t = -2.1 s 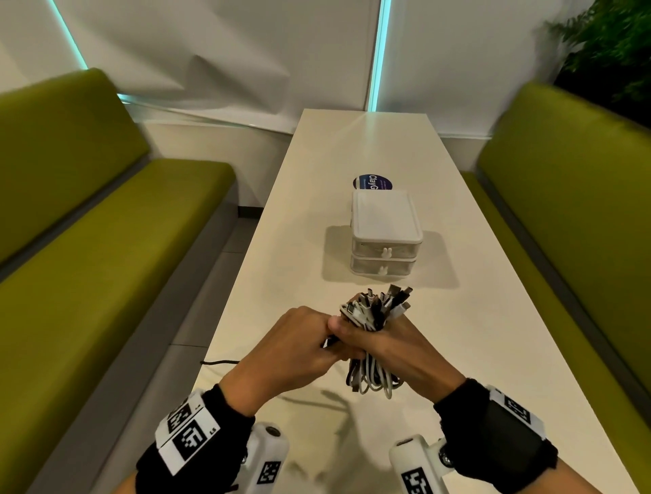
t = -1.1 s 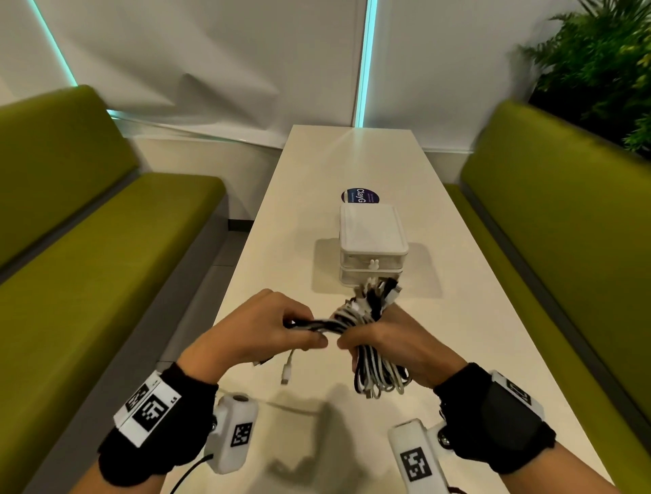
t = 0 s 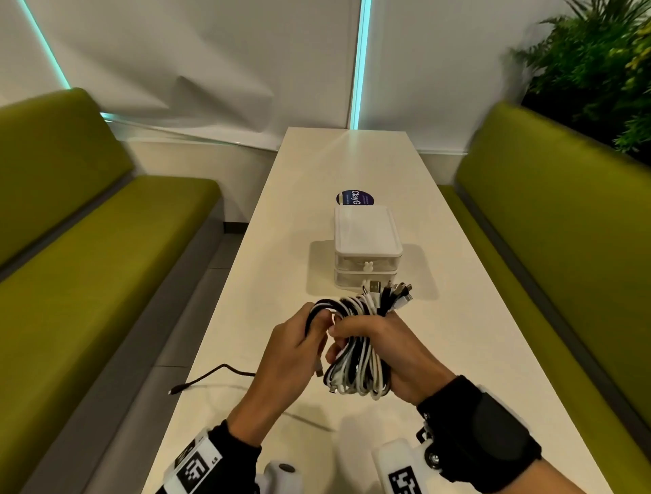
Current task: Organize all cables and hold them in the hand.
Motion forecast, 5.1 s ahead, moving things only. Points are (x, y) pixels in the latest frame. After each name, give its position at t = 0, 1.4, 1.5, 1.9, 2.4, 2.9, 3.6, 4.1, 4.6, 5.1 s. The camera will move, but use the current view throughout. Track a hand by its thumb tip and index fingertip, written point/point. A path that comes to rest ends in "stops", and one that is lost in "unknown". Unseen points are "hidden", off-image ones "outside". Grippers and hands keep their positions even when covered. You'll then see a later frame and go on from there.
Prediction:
bundle of black and white cables: (360, 341) (357, 330) (368, 324) (380, 321) (387, 318) (357, 349) (353, 353) (354, 357) (361, 336) (368, 332)
left hand: (325, 307)/(335, 331) (325, 290)/(335, 269) (323, 318)/(336, 313) (304, 387)/(314, 386) (315, 401)/(323, 400) (315, 320)/(313, 316) (324, 306)/(338, 298) (345, 294)/(361, 287) (377, 387)/(370, 324) (377, 381)/(375, 365)
right hand: (330, 336)/(334, 334) (328, 319)/(327, 314) (339, 313)/(337, 305) (353, 309)/(349, 301) (358, 308)/(353, 299) (321, 344)/(328, 341) (329, 350)/(327, 342) (329, 349)/(329, 346) (338, 328)/(335, 325) (334, 323)/(343, 272)

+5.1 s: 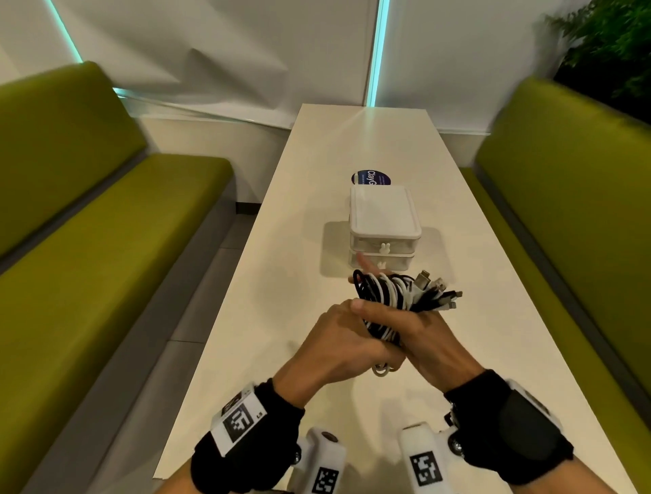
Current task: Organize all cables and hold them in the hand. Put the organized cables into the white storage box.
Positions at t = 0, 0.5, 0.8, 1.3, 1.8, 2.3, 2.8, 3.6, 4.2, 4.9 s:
bundle of black and white cables: (387, 314) (385, 319) (381, 320) (386, 318) (399, 313) (413, 272) (412, 277) (431, 350) (435, 352) (396, 343)
white storage box with drawers: (384, 226) (384, 226) (384, 226) (384, 226) (384, 226) (384, 226) (381, 233) (386, 294) stops
left hand: (395, 364)/(393, 348) (389, 370)/(392, 357) (407, 376)/(395, 358) (391, 367)/(399, 340) (401, 363)/(398, 360) (418, 309)/(409, 296) (381, 285)/(371, 275) (374, 352)/(359, 348) (384, 392)/(383, 372) (373, 402)/(397, 392)
right hand: (353, 303)/(362, 251) (357, 320)/(354, 303) (356, 317)/(350, 305) (349, 314)/(357, 308) (375, 311)/(381, 311) (395, 266)/(396, 261) (388, 275)/(386, 232) (410, 359)/(388, 297) (414, 354)/(398, 294) (384, 347)/(397, 332)

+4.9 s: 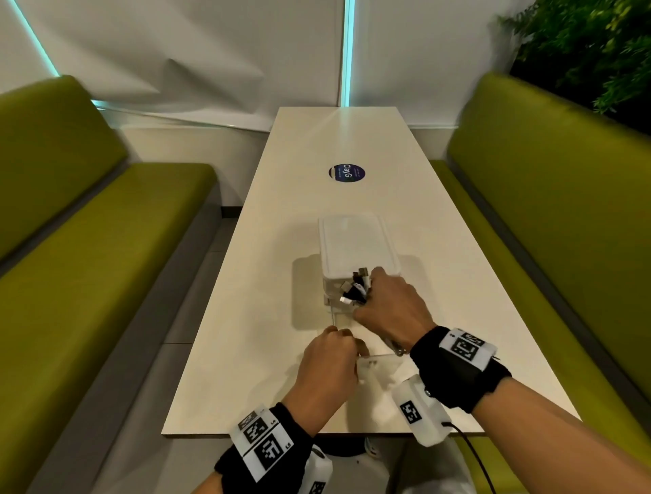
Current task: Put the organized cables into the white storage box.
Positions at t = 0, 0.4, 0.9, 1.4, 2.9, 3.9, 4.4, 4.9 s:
bundle of black and white cables: (367, 299) (354, 300) (365, 314) (380, 341) (376, 320) (366, 310) (373, 315) (362, 313)
white storage box with drawers: (357, 259) (352, 257) (360, 244) stops
left hand: (351, 352)/(372, 343) (357, 352)/(373, 345) (353, 310)/(365, 301) (359, 320)/(369, 301) (377, 337)/(369, 309) (378, 335)/(376, 309) (389, 331)/(377, 311) (382, 350)/(368, 324)
right hand: (357, 303)/(368, 290) (361, 314)/(362, 314) (369, 311)/(368, 312) (353, 344)/(355, 334) (362, 323)/(353, 323) (368, 332)/(357, 314) (396, 352)/(369, 308) (388, 343)/(374, 300)

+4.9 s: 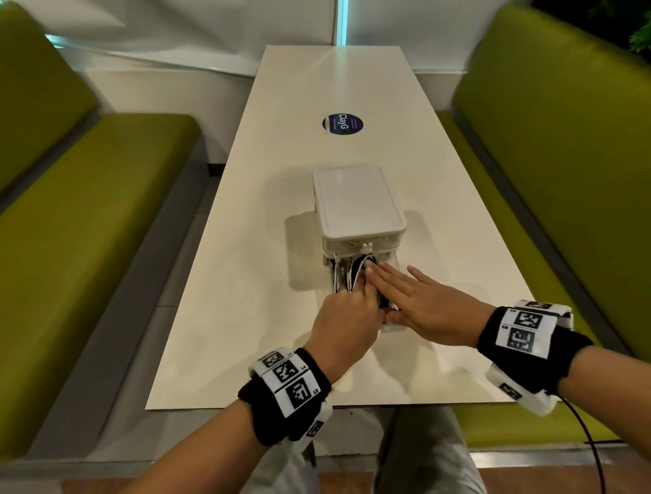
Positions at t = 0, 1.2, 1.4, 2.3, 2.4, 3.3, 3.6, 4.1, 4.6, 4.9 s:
left hand: (379, 320)/(365, 293) (361, 299)/(356, 276) (356, 308)/(350, 287) (328, 228)/(341, 240) (326, 207)/(336, 208) (344, 241)/(347, 219) (333, 239)/(353, 217) (339, 244)/(351, 223) (337, 246)/(345, 229) (337, 245)/(345, 227)
right hand: (385, 314)/(371, 267) (370, 308)/(366, 263) (363, 303)/(361, 263) (359, 342)/(354, 283) (357, 343)/(348, 282) (353, 339)/(346, 286) (359, 326)/(349, 276) (361, 323)/(353, 279) (362, 315)/(349, 270) (379, 300)/(376, 281)

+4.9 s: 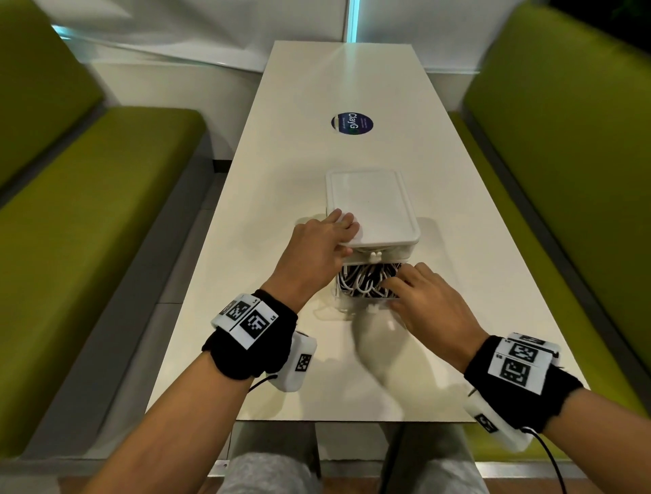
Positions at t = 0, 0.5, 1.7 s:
white storage box with drawers: (371, 221) (368, 224) (357, 225)
left hand: (347, 252)/(356, 233) (339, 251)/(353, 228) (337, 253)/(313, 251)
right hand: (389, 310)/(387, 290) (383, 293)/(394, 262) (386, 258)/(396, 259)

